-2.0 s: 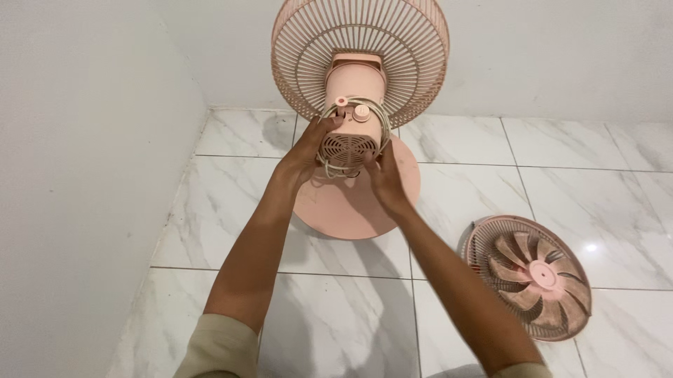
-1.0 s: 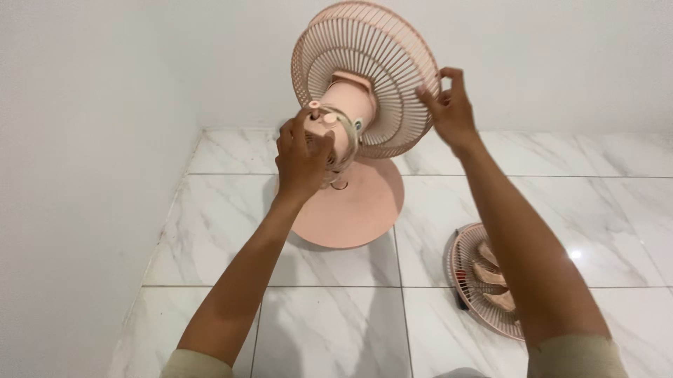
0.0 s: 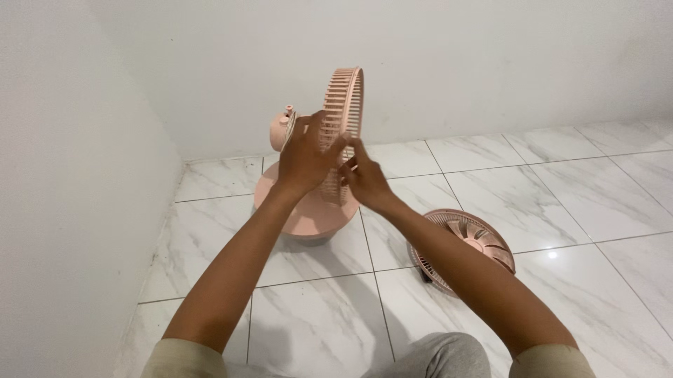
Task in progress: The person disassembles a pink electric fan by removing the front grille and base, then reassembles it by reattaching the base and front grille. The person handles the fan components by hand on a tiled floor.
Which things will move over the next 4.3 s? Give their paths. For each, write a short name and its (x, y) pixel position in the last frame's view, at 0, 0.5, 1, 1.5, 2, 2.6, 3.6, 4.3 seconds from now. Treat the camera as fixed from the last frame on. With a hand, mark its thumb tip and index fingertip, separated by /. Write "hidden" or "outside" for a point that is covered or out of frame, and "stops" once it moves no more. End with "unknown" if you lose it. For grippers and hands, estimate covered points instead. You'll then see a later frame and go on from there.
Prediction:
pink electric fan: (319, 150) (326, 165) (318, 174) (309, 175) (292, 172) (289, 162) (278, 143) (288, 135)
left hand: (345, 139)/(323, 114) (310, 152)/(304, 128) (270, 150)/(275, 130) (263, 143)/(252, 116) (319, 149)/(276, 116) (274, 154)/(250, 104) (300, 164)/(283, 140) (301, 138)/(282, 136)
right hand: (342, 165)/(348, 137) (324, 178)/(326, 164) (386, 123)/(397, 110) (365, 148)/(370, 139) (312, 165)/(325, 153) (326, 151)/(336, 133) (298, 153)/(325, 132) (307, 152)/(308, 141)

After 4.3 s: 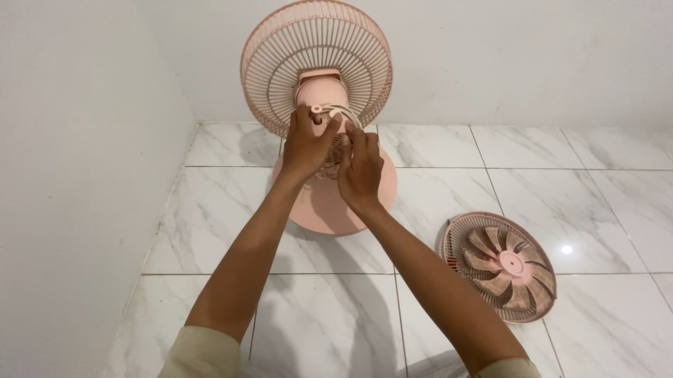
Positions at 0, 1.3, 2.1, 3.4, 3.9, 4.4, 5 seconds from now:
pink electric fan: (324, 113) (349, 125) (359, 160) (347, 177) (327, 174) (320, 157) (316, 133)
left hand: (339, 119)/(315, 113) (324, 136)/(306, 107) (387, 152)/(363, 110) (298, 142)/(289, 107) (349, 160)/(298, 116) (315, 154)/(265, 92) (278, 135)/(242, 58)
right hand: (345, 138)/(347, 123) (432, 96)/(433, 96) (372, 191)/(373, 165) (423, 143)/(422, 135) (363, 180)/(364, 162) (347, 178)/(340, 150) (351, 145)/(368, 103)

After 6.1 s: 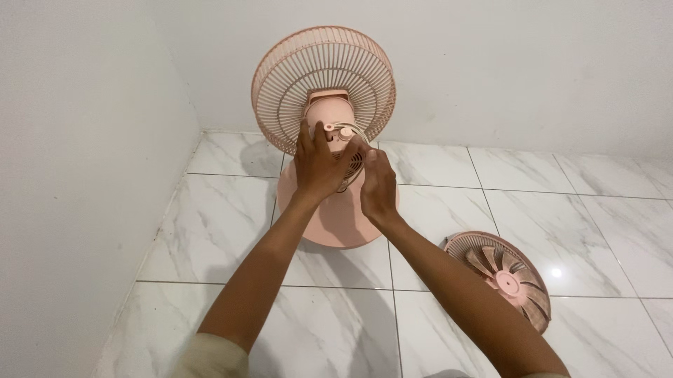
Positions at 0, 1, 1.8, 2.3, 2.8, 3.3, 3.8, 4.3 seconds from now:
pink electric fan: (329, 128) (350, 132) (365, 153) (374, 180) (372, 187) (356, 191) (336, 190) (332, 179)
left hand: (358, 144)/(319, 123) (339, 149)/(324, 119) (358, 138)/(338, 106) (397, 155)/(386, 134) (343, 154)/(344, 146) (294, 143)/(309, 134) (357, 183)/(340, 134) (361, 177)/(302, 127)
right hand: (372, 152)/(360, 139) (408, 120)/(435, 80) (407, 171)/(429, 128) (362, 226)/(369, 185) (417, 177)/(433, 151) (437, 170)/(440, 154) (399, 192)/(408, 170) (367, 199)/(366, 173)

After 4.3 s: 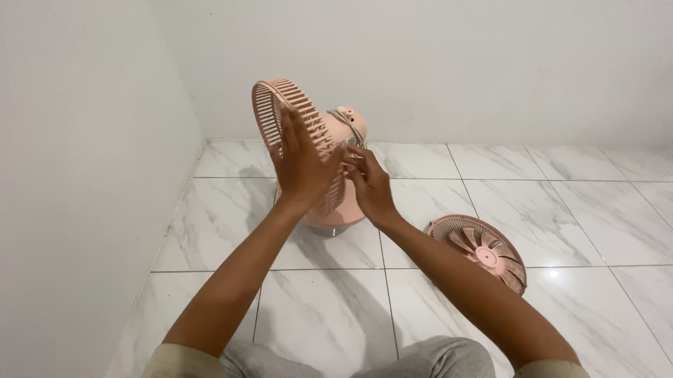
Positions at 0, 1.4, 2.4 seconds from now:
pink electric fan: (318, 152) (312, 127) (332, 121)
left hand: (342, 148)/(290, 109) (307, 144)/(306, 115) (338, 126)/(306, 118)
right hand: (349, 168)/(346, 147) (326, 144)/(354, 124) (329, 155)/(328, 138)

